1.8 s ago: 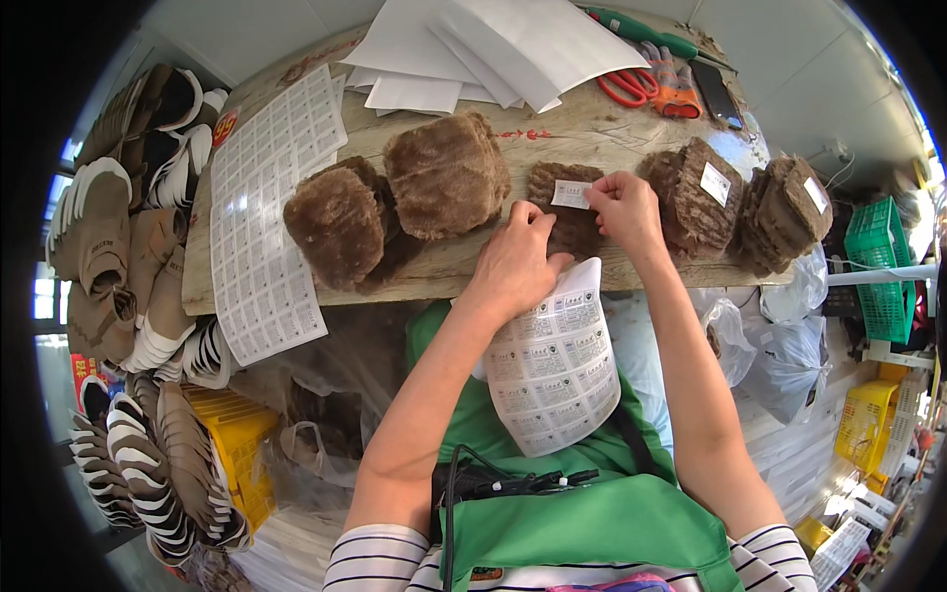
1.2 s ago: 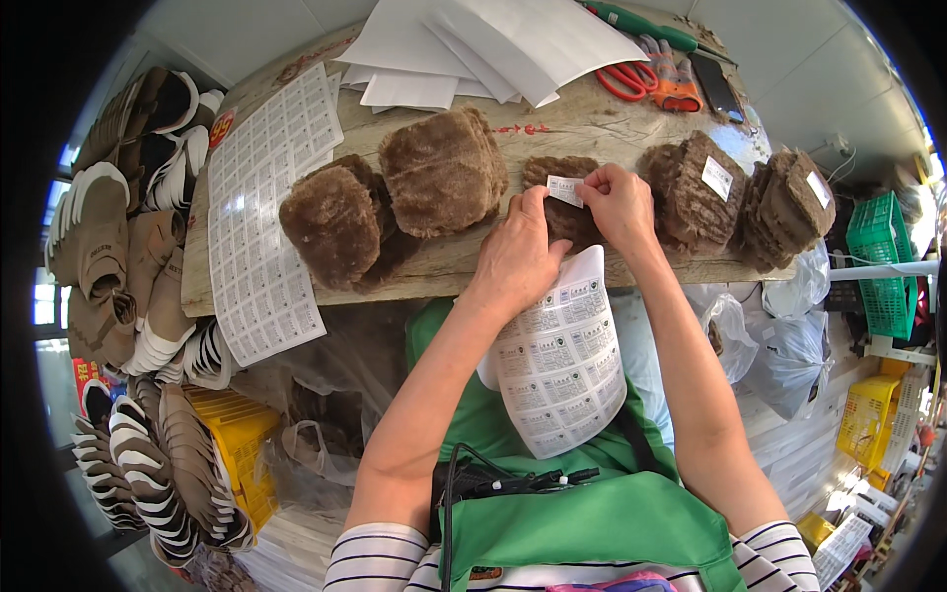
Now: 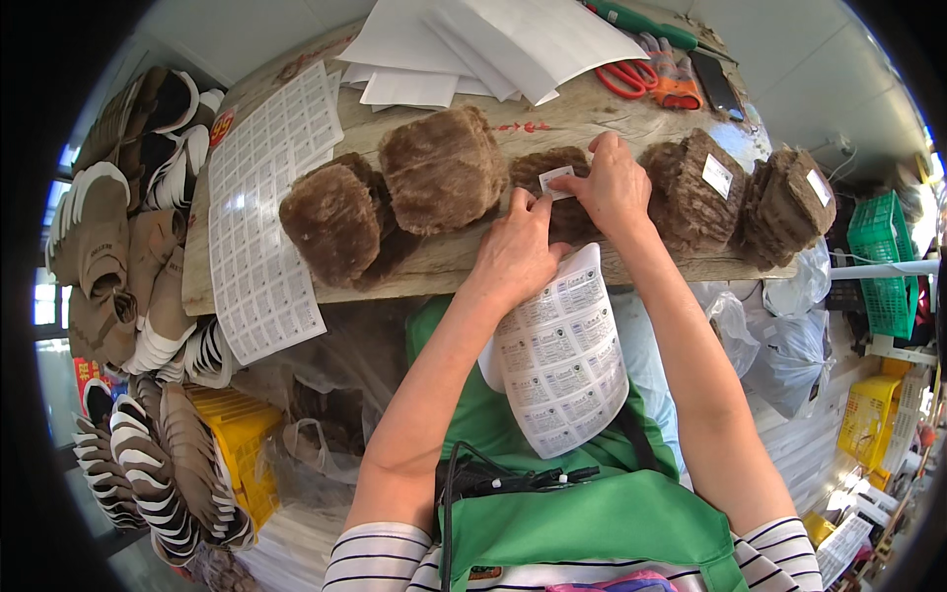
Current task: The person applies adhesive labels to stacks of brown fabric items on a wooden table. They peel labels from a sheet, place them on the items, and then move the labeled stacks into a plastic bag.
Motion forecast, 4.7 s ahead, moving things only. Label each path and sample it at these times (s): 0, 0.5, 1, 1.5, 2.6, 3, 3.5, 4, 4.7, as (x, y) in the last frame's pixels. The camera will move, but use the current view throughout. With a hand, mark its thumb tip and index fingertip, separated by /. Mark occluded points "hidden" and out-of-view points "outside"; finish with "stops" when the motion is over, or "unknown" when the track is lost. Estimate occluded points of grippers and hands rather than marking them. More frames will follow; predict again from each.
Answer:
sheet of adhesive labels: (559, 358) (562, 358) (592, 393) (590, 358) (595, 286) (576, 334) (619, 392) (636, 398) (704, 259)
small white label: (558, 182) (597, 178) (648, 239) (733, 173) (695, 163) (685, 191) (774, 365) (680, 315) hidden
brown furry fabric piece: (556, 192) (598, 183) (672, 243) (741, 190) (706, 174) (715, 215) (766, 368) (680, 330) hidden
stack of ribbed brown fabric pieces: (694, 192) (694, 192) (694, 192) (694, 192) (682, 183) (684, 222) (758, 373) (673, 337) (753, 356)
left hand: (562, 250)/(543, 199) (559, 237)/(519, 182) (621, 250)/(604, 253) (623, 199)/(601, 214) (655, 164)/(601, 162) (639, 211)/(629, 196) (699, 322)/(699, 308) (691, 308)/(679, 321) (771, 158)/(717, 160)
right hand: (557, 178)/(597, 156) (592, 172)/(595, 157) (645, 210)/(635, 201) (722, 177)/(753, 162) (691, 165)/(694, 198) (685, 202)/(674, 197) (762, 360)/(757, 352) (670, 322)/(675, 323) (807, 197)/(766, 232)

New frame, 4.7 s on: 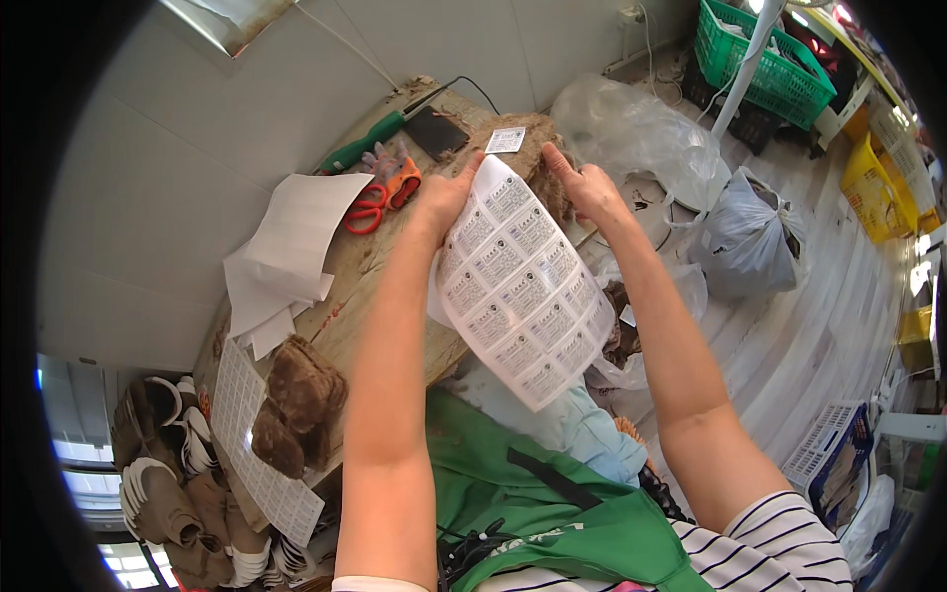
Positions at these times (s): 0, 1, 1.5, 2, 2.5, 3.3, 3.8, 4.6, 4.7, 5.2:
sheet of adhesive labels: (518, 284) (559, 406) (595, 410) (591, 401) (600, 395) (583, 410) (587, 411) stops
tall stack of brown fabric pieces: (527, 163) (608, 232) (644, 322) (598, 315) (604, 308) (585, 340) (599, 331) (588, 348) (583, 349) (584, 334)
clear plastic bag: (651, 318) (651, 318) (641, 305) (634, 306) (634, 304) (632, 298) (634, 302) (624, 299) stops
left hand: (483, 156)/(469, 197) (571, 281)/(551, 275) (578, 326)/(555, 337) (559, 341)/(557, 351) (562, 341)/(554, 346) (540, 327)/(539, 340) (545, 326)/(545, 340) (553, 332)/(552, 344) (552, 332)/(551, 343) (545, 332)/(550, 337)
right hand: (541, 144)/(569, 196) (618, 240)/(608, 218) (649, 318)/(641, 318) (595, 331)/(591, 324) (601, 329)/(595, 322) (582, 331)/(600, 308) (610, 329)/(628, 299) (582, 348)/(592, 324) (580, 348)/(589, 324) (569, 336)/(582, 306)

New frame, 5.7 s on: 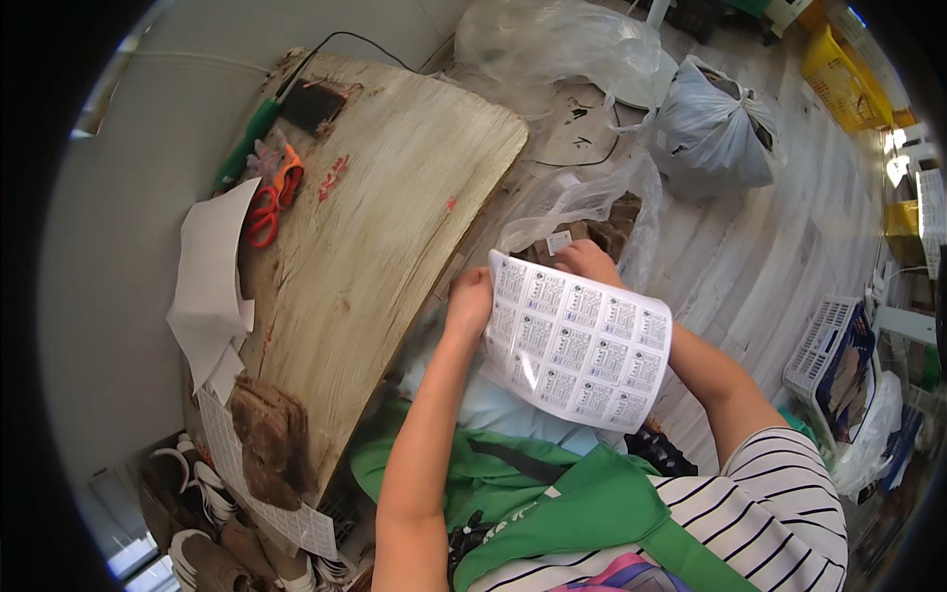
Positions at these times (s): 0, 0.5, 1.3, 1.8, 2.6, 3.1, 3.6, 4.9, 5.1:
sheet of adhesive labels: (574, 343) (547, 391) (312, 490) (354, 553) (361, 532) (351, 528) (381, 513) (408, 487) (406, 487)
stack of plush brown fabric pieces: (269, 420) (269, 420) (269, 420) (269, 420) (304, 385) (292, 405) stops
left hand: (493, 272)/(503, 280) (398, 278)/(422, 281) (235, 478)/(233, 486) (284, 520)/(288, 520) (298, 490)/(305, 489) (277, 485)/(286, 495) (298, 456)/(314, 471) (356, 425)/(343, 429) (357, 426)/(342, 427)
right hand: (556, 270)/(558, 254) (610, 429)/(585, 350) (381, 487)/(357, 441) (313, 472)/(313, 447) (305, 411)/(265, 379) (318, 488)/(296, 478) (330, 465)/(323, 466) (307, 369)/(302, 359) (307, 371)/(303, 359)

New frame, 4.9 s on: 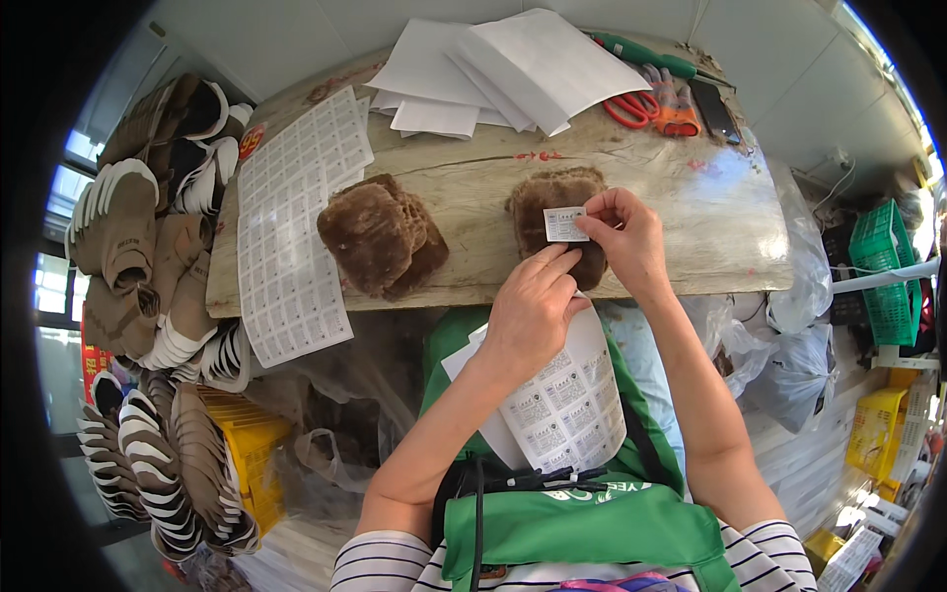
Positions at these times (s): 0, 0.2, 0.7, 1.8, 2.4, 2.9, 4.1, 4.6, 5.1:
sheet of adhesive labels: (559, 392) (562, 391) (565, 390) (564, 398) (563, 403) (598, 395) (599, 393) (571, 383) (549, 388)
small white label: (565, 223) (564, 224) (564, 220) (557, 218) (609, 211) (672, 233) stops
brown furry fabric piece: (561, 228) (561, 228) (561, 228) (559, 229) (603, 214) (659, 243) (662, 245) stops
left hand: (579, 303)/(567, 293) (582, 306)/(569, 292) (584, 307)/(571, 293) (578, 300)/(557, 295) (575, 316)/(551, 312) (641, 313)/(630, 302) (652, 303)/(642, 290) (594, 274)/(557, 288) (540, 281)/(504, 303)
right hand: (579, 221)/(588, 212) (576, 222)/(586, 213) (573, 222)/(589, 212) (579, 203)/(597, 181) (642, 183)/(635, 179) (693, 237)/(697, 223) (687, 263)/(680, 249) (596, 379)/(615, 325) (587, 340)/(598, 333)

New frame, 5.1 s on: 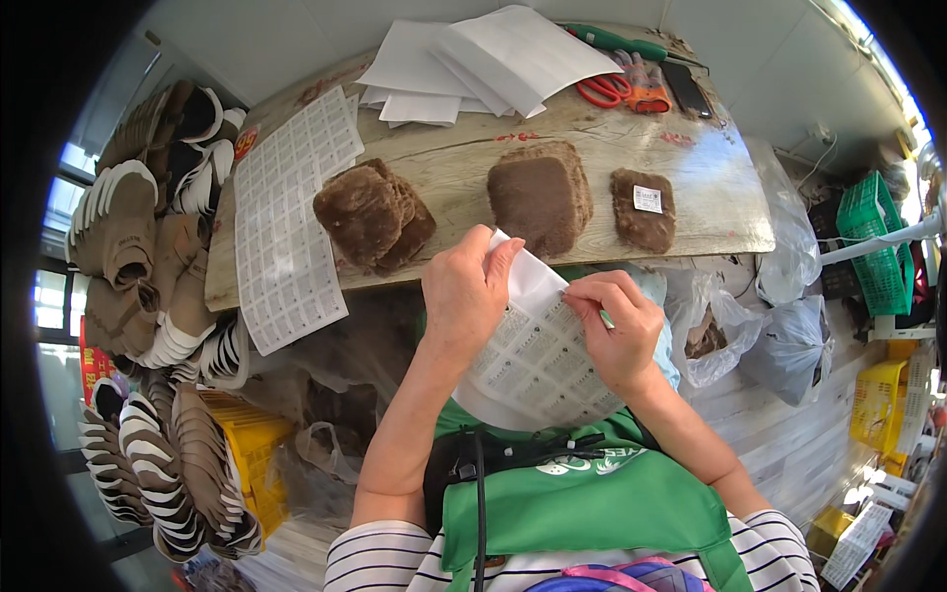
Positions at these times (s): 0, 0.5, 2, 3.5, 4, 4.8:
sheet of adhesive labels: (536, 343) (525, 348) (541, 346) (512, 325) (520, 314) (532, 309)
small white label: hidden (592, 241) (537, 200) (651, 197) stops
brown furry fabric piece: (531, 203) (531, 203) (534, 209) (648, 207) stops
small white label: hidden hidden hidden hidden (592, 217) (548, 187)
left hand: (520, 240)/(488, 264) (501, 252)/(484, 258) (530, 253)/(518, 253) (538, 235)/(520, 242) (543, 242)/(541, 222) (541, 230)/(541, 212)
right hand: (570, 296)/(578, 286) (613, 237)/(621, 233) (546, 196)/(577, 165) (552, 288)/(550, 274) (610, 212)/(616, 201) (558, 182)/(565, 174)

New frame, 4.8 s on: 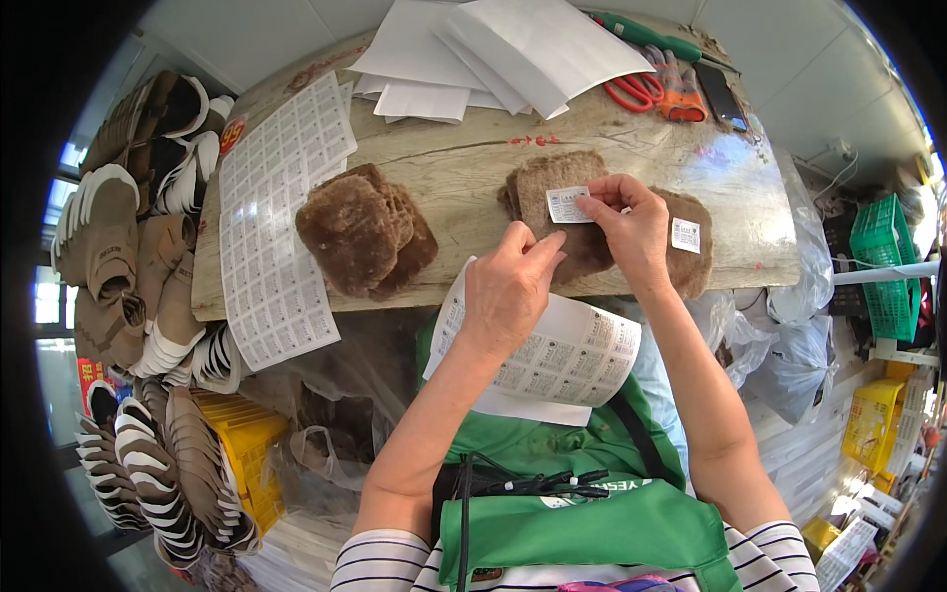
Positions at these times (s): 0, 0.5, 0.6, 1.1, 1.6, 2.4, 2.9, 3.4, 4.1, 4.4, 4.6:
sheet of adhesive labels: (545, 348) (543, 345) (544, 343) (545, 350) (557, 363) (586, 330) (591, 335) (531, 396) (520, 352) (491, 351) (499, 361)
small white label: (568, 204) (565, 207) (566, 206) (569, 207) (679, 195) (664, 182) hidden hidden (698, 215) stops
brown furry fabric piece: (564, 215) (564, 215) (564, 214) (569, 217) (675, 208) (660, 194) (698, 190) (695, 230) stops
brown furry fabric piece: hidden hidden hidden hidden (612, 210) (612, 210) (600, 208) (607, 231) (597, 218) stops
left hand: (558, 258)/(560, 238) (561, 247)/(553, 221) (562, 247)/(554, 221) (554, 250)/(550, 220) (554, 239)/(544, 239) (578, 217)/(556, 219) (570, 215)/(562, 220) (551, 244)/(556, 235) (499, 211)/(487, 211) (571, 250)/(554, 244) (563, 248)/(553, 245)
right hand: (580, 200)/(588, 190) (569, 210)/(589, 186) (572, 203)/(597, 173) (583, 190)/(599, 179) (713, 212)/(730, 184) (672, 236)/(668, 196) (720, 208)/(710, 176) (631, 216)/(625, 163) (564, 306)/(563, 254) (568, 308)/(566, 281) (570, 309)/(574, 298)

